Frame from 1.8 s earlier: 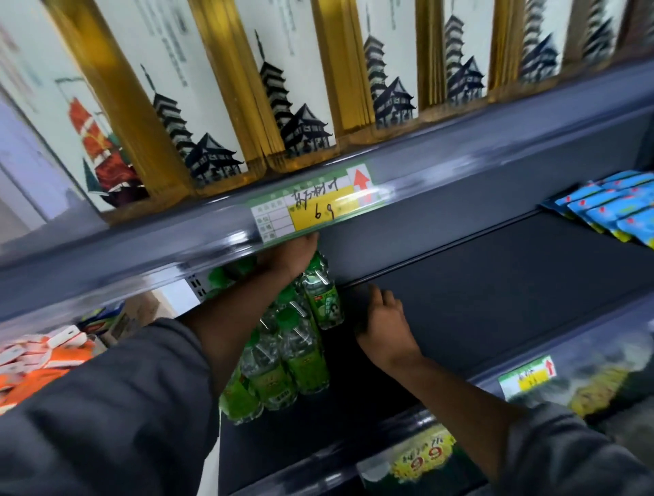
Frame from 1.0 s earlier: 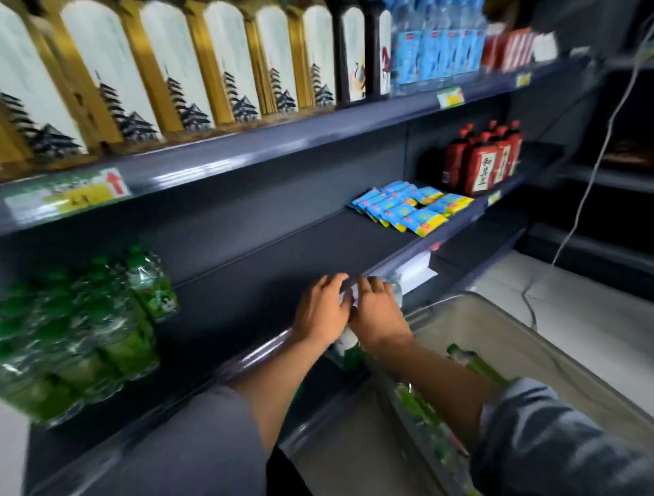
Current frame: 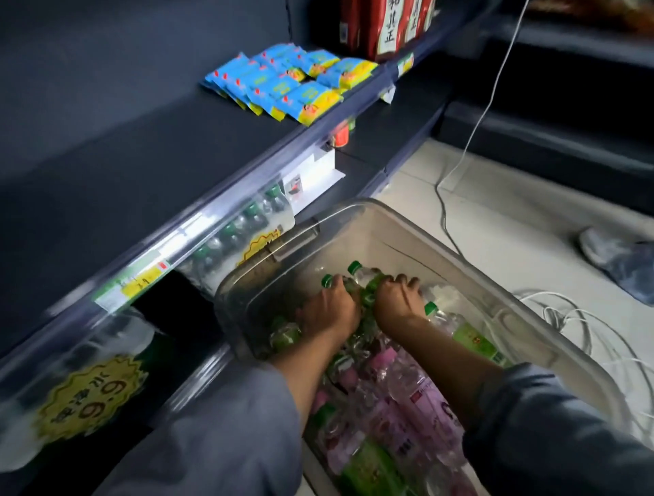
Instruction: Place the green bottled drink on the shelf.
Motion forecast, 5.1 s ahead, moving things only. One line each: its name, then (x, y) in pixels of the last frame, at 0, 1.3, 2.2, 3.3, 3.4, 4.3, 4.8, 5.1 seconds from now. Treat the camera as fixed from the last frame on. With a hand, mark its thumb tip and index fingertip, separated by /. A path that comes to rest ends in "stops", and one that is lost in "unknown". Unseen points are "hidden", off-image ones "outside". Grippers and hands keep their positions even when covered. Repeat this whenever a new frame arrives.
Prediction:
small green-label bottle: (345, 291) (355, 292) (244, 254) outside outside outside outside outside
small green-label bottle: (372, 283) (379, 303) (343, 251) outside outside outside outside outside
left hand: (353, 290)/(344, 283) (366, 296)/(355, 267) (257, 258)/(235, 185) outside outside outside outside outside
right hand: (385, 300)/(386, 289) (376, 309)/(381, 301) (320, 280)/(365, 250) outside outside outside outside outside

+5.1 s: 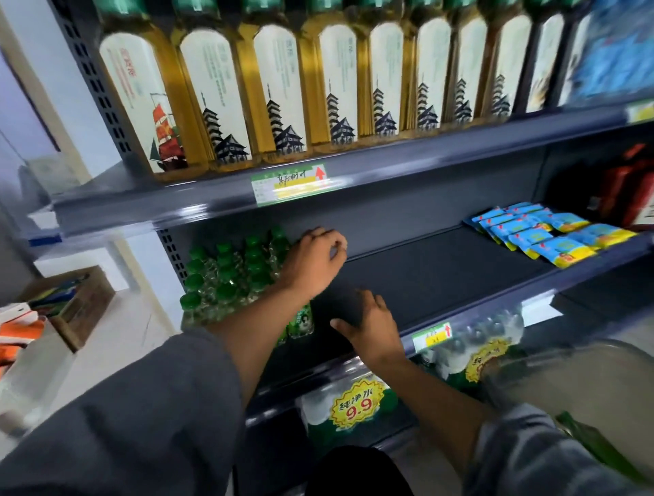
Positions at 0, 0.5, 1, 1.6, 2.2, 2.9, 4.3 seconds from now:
small green-label bottle: hidden hidden hidden (592, 469) (567, 484) (578, 469) (349, 280)
small green-label bottle: hidden hidden hidden hidden (605, 445) (629, 428) (399, 290)
left hand: (341, 250)/(342, 251) (440, 316)/(434, 294) (567, 394)/(561, 368) (577, 440)/(575, 427) (566, 437)/(549, 428) (578, 417)/(555, 399) (356, 251)/(347, 248)
right hand: (333, 318)/(356, 291) (462, 331)/(478, 307) (602, 403)/(622, 379) (618, 455)/(629, 444) (574, 458)/(580, 456) (592, 450)/(618, 455) (377, 326)/(400, 288)

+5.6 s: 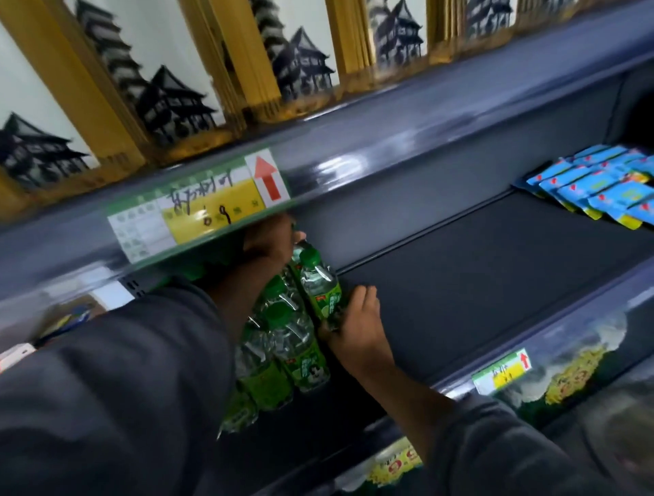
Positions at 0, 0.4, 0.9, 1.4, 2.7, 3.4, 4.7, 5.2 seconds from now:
small green-label bottle: (297, 251) (294, 238) hidden hidden hidden hidden hidden hidden
small green-label bottle: (321, 286) (308, 294) stops
small green-label bottle: outside outside outside outside outside outside outside (382, 377)
small green-label bottle: hidden hidden hidden hidden outside outside outside (469, 370)
left hand: (297, 230)/(289, 229) (309, 231)/(297, 238) (340, 235)/(331, 216) (494, 307)/(475, 277) outside outside (650, 415)/(594, 408) (394, 307)/(369, 321)
right hand: (326, 322)/(347, 304) (337, 335)/(334, 300) (364, 331)/(370, 305) (565, 340)/(587, 299) outside outside outside (462, 401)/(488, 346)

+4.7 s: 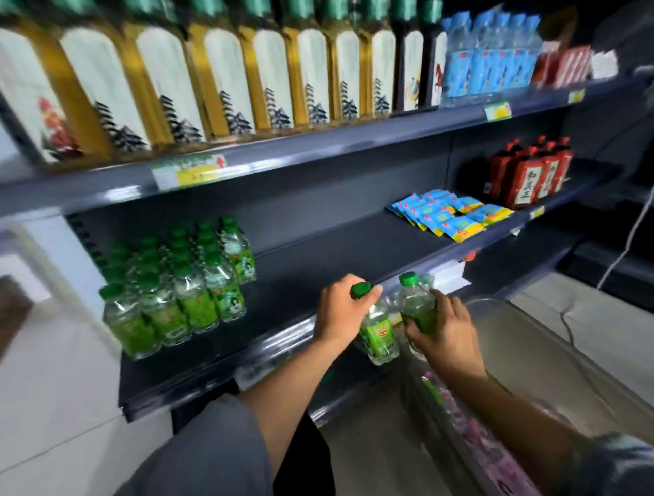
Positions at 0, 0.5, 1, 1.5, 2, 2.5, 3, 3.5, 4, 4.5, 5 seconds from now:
small green-label bottle: (376, 327) (272, 286) (248, 269) (245, 274) (246, 269) (239, 248) stops
small green-label bottle: (418, 312) (318, 285) (275, 276) (267, 279) (270, 276) (249, 277) stops
small green-label bottle: (488, 381) (488, 381) (488, 381) (488, 381) (488, 381) (488, 381) (488, 381) (488, 381) (488, 381) (483, 372) (475, 378)
left hand: (378, 287)/(365, 292) (281, 250)/(268, 259) (256, 236)/(241, 229) (249, 245)/(233, 239) (248, 240)/(232, 239) (221, 222)/(210, 239) (223, 238)/(213, 231) (353, 291)/(353, 274) (451, 356)/(462, 331) (447, 389)/(438, 385) (413, 396)/(431, 397)
right hand: (408, 327)/(429, 294) (311, 295)/(327, 269) (268, 283)/(283, 261) (260, 288)/(277, 266) (262, 294)/(277, 262) (244, 296)/(256, 263) (251, 297)/(273, 260) (379, 300)/(385, 272) (522, 360)/(523, 331) (485, 364)/(489, 355) (473, 373)/(482, 371)

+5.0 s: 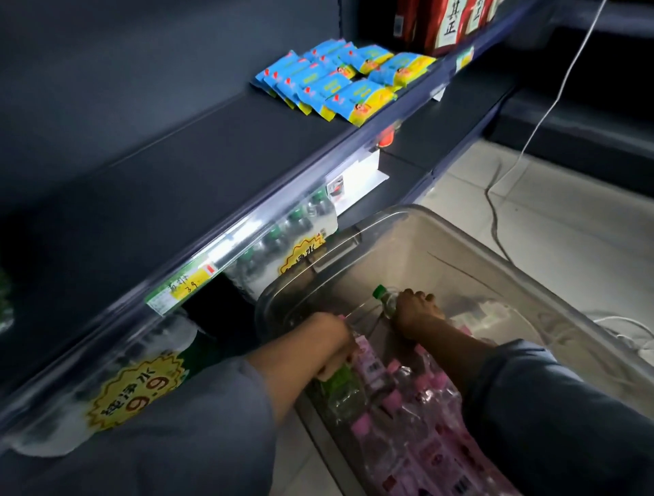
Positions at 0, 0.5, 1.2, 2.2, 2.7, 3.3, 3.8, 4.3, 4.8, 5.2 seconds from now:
small green-label bottle: (341, 388) (363, 375) (332, 357) outside outside outside hidden hidden hidden hidden
small green-label bottle: (399, 307) (402, 302) (386, 278) (6, 234) (1, 235) outside outside outside stops
left hand: (316, 373)/(345, 356) (333, 380)/(361, 341) (311, 340)/(343, 282) outside outside outside outside outside outside (81, 206)/(90, 182)
right hand: (395, 308)/(406, 300) (399, 318)/(410, 297) (360, 305)/(400, 262) outside/(51, 221) outside/(33, 218) (12, 249)/(8, 209) (16, 242)/(5, 206) (12, 230)/(1, 204) (9, 230)/(19, 185) (129, 256)/(147, 211)

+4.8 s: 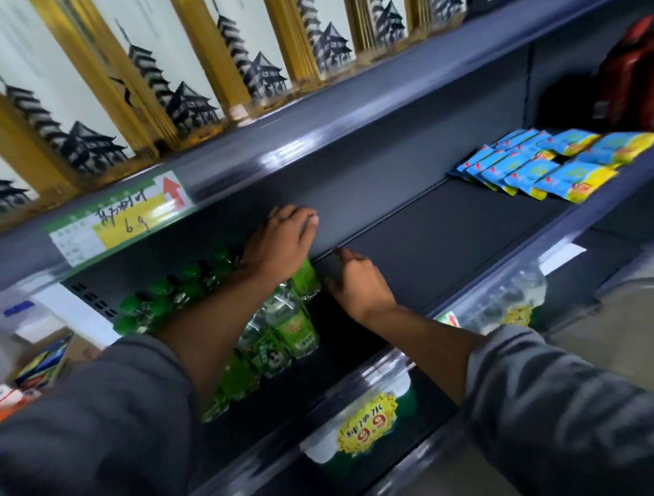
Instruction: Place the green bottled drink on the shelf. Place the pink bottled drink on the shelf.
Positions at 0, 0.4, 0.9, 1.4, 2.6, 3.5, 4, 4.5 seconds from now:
small pink-label bottle: outside outside outside outside (595, 481) outside outside (435, 328)
small pink-label bottle: hidden hidden hidden hidden (577, 430) (618, 405) (632, 355) (464, 304)
left hand: (313, 220)/(312, 217) (410, 269)/(407, 253) (560, 355)/(556, 325) (618, 403)/(614, 377) (565, 459)/(545, 447) (623, 429)/(579, 376) (614, 356)/(578, 316) (424, 290)/(383, 262)
right hand: (334, 281)/(338, 253) (429, 307)/(436, 274) (570, 376)/(560, 333) (644, 433)/(634, 396) (590, 428)/(594, 434) (617, 425)/(638, 407) (606, 380)/(631, 330) (453, 332)/(464, 278)

